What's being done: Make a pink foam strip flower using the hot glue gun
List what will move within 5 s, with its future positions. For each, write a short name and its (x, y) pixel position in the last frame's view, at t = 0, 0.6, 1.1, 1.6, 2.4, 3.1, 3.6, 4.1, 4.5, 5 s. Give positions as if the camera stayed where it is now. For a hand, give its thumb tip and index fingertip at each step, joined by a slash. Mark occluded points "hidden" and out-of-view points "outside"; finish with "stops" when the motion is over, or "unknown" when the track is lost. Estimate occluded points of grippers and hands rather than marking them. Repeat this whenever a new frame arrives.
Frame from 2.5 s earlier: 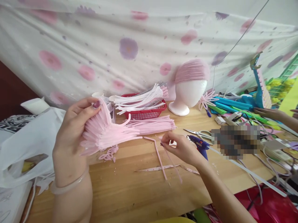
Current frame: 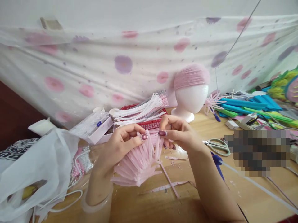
pink foam strip flower piece: (138, 161) (141, 162) (135, 155) (130, 152) (130, 149) (132, 149) (133, 149) (125, 149) (132, 146) (134, 148)
left hand: (148, 136)/(145, 137) (150, 136)/(148, 137) (135, 126)/(134, 128) (125, 122)/(123, 127) (124, 121)/(123, 124) (126, 123)/(125, 124) (127, 123)/(125, 124) (121, 118)/(119, 123) (126, 117)/(125, 120) (129, 117)/(127, 121)
right hand: (158, 133)/(164, 133) (156, 135)/(161, 134) (159, 122)/(159, 126) (147, 146)/(141, 140) (156, 133)/(148, 136) (159, 135)/(143, 131) (169, 130)/(147, 119) (168, 132)/(152, 124) (157, 137)/(155, 139) (160, 133)/(152, 138)

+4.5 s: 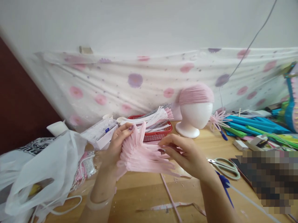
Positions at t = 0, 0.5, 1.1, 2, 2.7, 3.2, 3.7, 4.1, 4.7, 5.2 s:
pink foam strip flower piece: (138, 154) (141, 155) (142, 156) (153, 171) (148, 165) (137, 155) (139, 158) (139, 162) (140, 169) (141, 170)
left hand: (136, 126)/(134, 129) (139, 126)/(136, 130) (137, 127)/(135, 130) (158, 145)/(156, 147) (147, 135)/(145, 137) unknown
right hand: (162, 147)/(160, 149) (165, 144)/(158, 148) (164, 147)/(155, 151) (161, 137)/(172, 151) (168, 131)/(166, 148) (155, 152)/(152, 152) (158, 151)/(152, 154) (158, 153)/(154, 155) (158, 159)/(152, 161) (157, 159)/(156, 159)

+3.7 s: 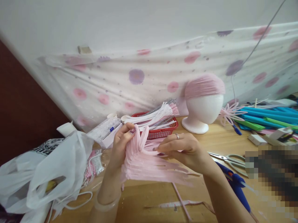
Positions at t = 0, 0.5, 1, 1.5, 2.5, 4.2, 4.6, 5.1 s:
pink foam strip flower piece: (142, 159) (142, 162) (144, 170) (145, 170) (141, 167) (149, 159) (144, 158) (148, 155)
left hand: (136, 128)/(134, 133) (139, 131)/(143, 136) (141, 135)/(148, 146) (143, 135)/(141, 144) (138, 128)/(136, 136) (144, 126)/(140, 136) (136, 123)/(136, 135) (135, 124)/(143, 129)
right hand: (162, 150)/(155, 153) (163, 152)/(159, 154) (162, 159)/(156, 161) (161, 159)/(161, 158) (157, 164)/(155, 167) (174, 163)/(168, 155) (162, 150)/(157, 152) (162, 179)/(149, 146)

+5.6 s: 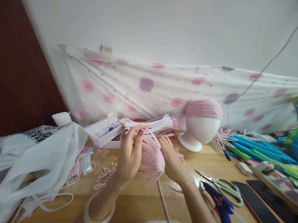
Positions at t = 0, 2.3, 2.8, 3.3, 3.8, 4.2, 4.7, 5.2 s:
pink foam strip flower piece: (151, 158) (160, 195) (164, 199) (164, 199) (162, 197) stops
blue hot glue gun: (221, 203) hidden (218, 210) (218, 212) (220, 216) (221, 216) (222, 222) outside
left hand: (141, 131)/(146, 129) (165, 163)/(163, 163) (169, 168)/(165, 165) (168, 168)/(164, 165) (166, 166)/(163, 163) (166, 167)/(163, 163) (165, 164)/(159, 161) (167, 164)/(160, 160)

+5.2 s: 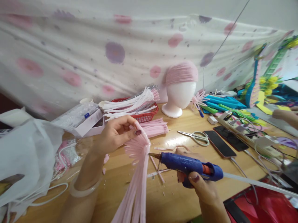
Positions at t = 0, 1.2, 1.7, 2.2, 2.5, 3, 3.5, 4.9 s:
pink foam strip flower piece: (141, 160) (136, 151) (129, 149) (122, 146) (118, 144) (126, 149) (138, 149) (141, 147)
bent pink foam strip: (156, 167) (156, 167) (156, 167) (156, 170) (146, 174) (177, 160) (156, 163) (168, 166)
blue hot glue gun: (189, 167) (198, 146) (197, 153) (200, 153) stops
left hand: (144, 132)/(138, 131) (137, 127)/(132, 127) (129, 125)/(125, 125) unknown
right hand: (189, 172)/(181, 181) (189, 140)/(188, 149) (196, 159)/(203, 170) (147, 149)/(143, 148) (142, 147)/(143, 150) (151, 118)/(149, 120) (149, 115)/(145, 117) (143, 119)/(141, 120)

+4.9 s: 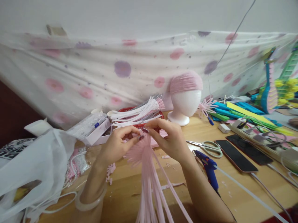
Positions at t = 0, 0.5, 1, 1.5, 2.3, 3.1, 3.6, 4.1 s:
pink foam strip flower piece: (146, 158) (147, 159) (146, 143) (144, 136) (145, 136) (140, 133) (133, 136) (149, 133)
bent pink foam strip: (168, 180) (174, 177) (170, 161) hidden hidden hidden hidden hidden
left hand: (141, 136)/(143, 137) (143, 137)/(144, 138) (130, 126)/(132, 126) (125, 125)/(129, 124) (125, 128)/(128, 128) (118, 122)/(120, 122) (107, 124)/(106, 127) (128, 124)/(117, 110)
right hand: (148, 129)/(146, 130) (147, 130)/(145, 131) (161, 127)/(155, 127) (153, 137)/(151, 138) (152, 135)/(150, 140) (161, 123)/(157, 132) (140, 131)/(123, 155) (150, 152)/(142, 154)

